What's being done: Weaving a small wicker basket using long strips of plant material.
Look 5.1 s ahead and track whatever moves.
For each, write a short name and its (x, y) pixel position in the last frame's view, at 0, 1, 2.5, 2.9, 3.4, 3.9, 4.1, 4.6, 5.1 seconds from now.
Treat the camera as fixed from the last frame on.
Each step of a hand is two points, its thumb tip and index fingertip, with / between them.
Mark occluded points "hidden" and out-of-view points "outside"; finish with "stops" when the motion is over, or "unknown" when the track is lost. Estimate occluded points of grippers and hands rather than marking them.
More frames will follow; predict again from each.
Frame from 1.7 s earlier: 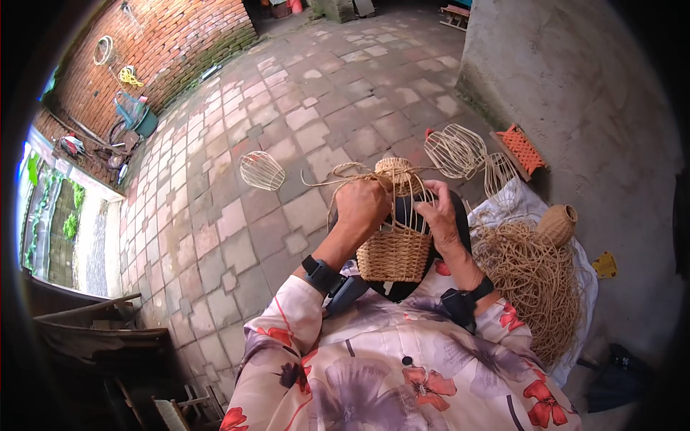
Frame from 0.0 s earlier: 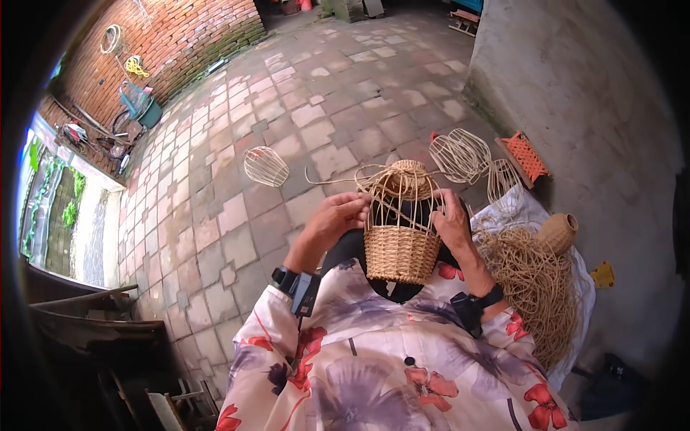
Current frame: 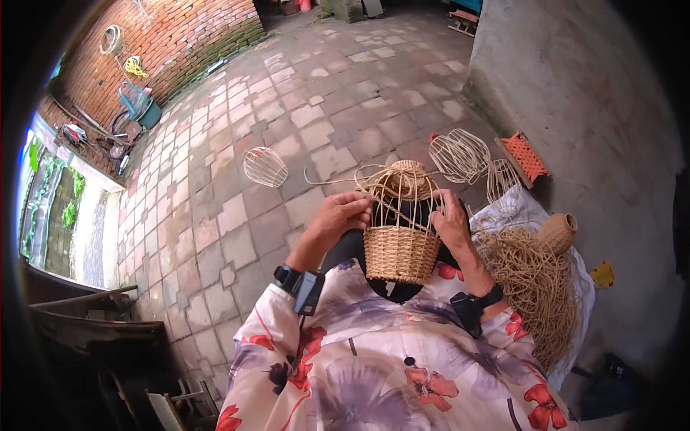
partly woven wicker basket: (402, 226) (399, 226) (391, 218) (383, 220) (381, 217) (378, 224) (390, 219) (395, 218) (397, 219)
long wicker weaving strip: (367, 187) (354, 213) (364, 184) (361, 184) (374, 177) (364, 194) (364, 198) (364, 196) (377, 202)
left hand: (365, 198)/(370, 201) (339, 228)/(342, 216) (342, 190)/(353, 186) (361, 207)/(363, 206) (347, 198)/(346, 181) (330, 215)/(332, 201) (332, 202)/(336, 206) (354, 199)/(360, 202) (366, 203)/(369, 194)
right hand: (432, 214)/(435, 194) (434, 215)/(432, 198) (413, 200)/(426, 181) (402, 204)/(418, 183) (389, 201)/(407, 183) (393, 205)/(410, 187) (411, 206)/(424, 187) (423, 209)/(430, 192) (428, 210)/(429, 196)

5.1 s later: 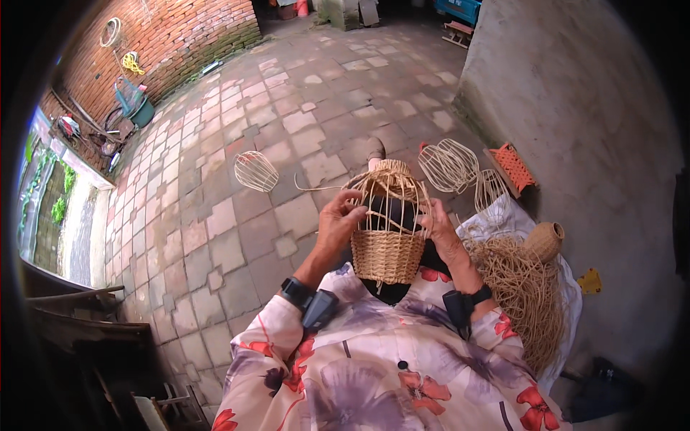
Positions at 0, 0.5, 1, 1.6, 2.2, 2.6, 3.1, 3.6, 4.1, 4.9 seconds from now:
partly woven wicker basket: (388, 226) (383, 227) (381, 223) (382, 223) (382, 224) (378, 225) (381, 224) (374, 228) (378, 222) (381, 222)
long wicker weaving strip: (369, 209) (359, 209) (369, 207) (372, 208) (369, 204) (329, 206) (353, 185) (345, 212) (313, 247) (307, 239)
left hand: (358, 209)/(361, 201) (342, 215)/(346, 218) (346, 219)/(351, 224) (343, 217)/(353, 218) (353, 217)/(353, 213) (299, 222)/(299, 218) (354, 197)/(350, 192) (341, 224)/(331, 226) (264, 276)/(257, 271) (243, 256)/(237, 257)
right hand: (419, 218)/(419, 203) (416, 219)/(416, 202) (417, 224)/(410, 219) (403, 214)/(421, 189) (400, 215)/(421, 185) (398, 214)/(418, 183) (399, 215)/(416, 184) (391, 215)/(411, 184) (395, 213)/(415, 183) (399, 216)/(420, 187)

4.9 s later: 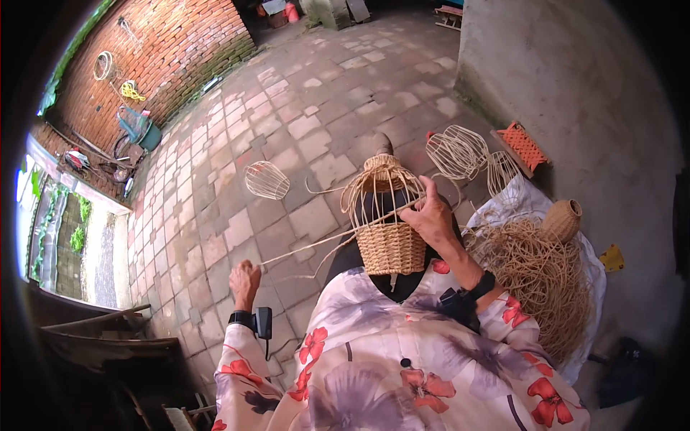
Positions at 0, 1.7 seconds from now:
partly woven wicker basket: (388, 219) (408, 215)
long wicker weaving strip: (321, 241) (351, 252)
left hand: (259, 264)/(255, 266) (259, 277)/(261, 279)
right hand: (405, 211)/(424, 179) (430, 208)/(437, 185)

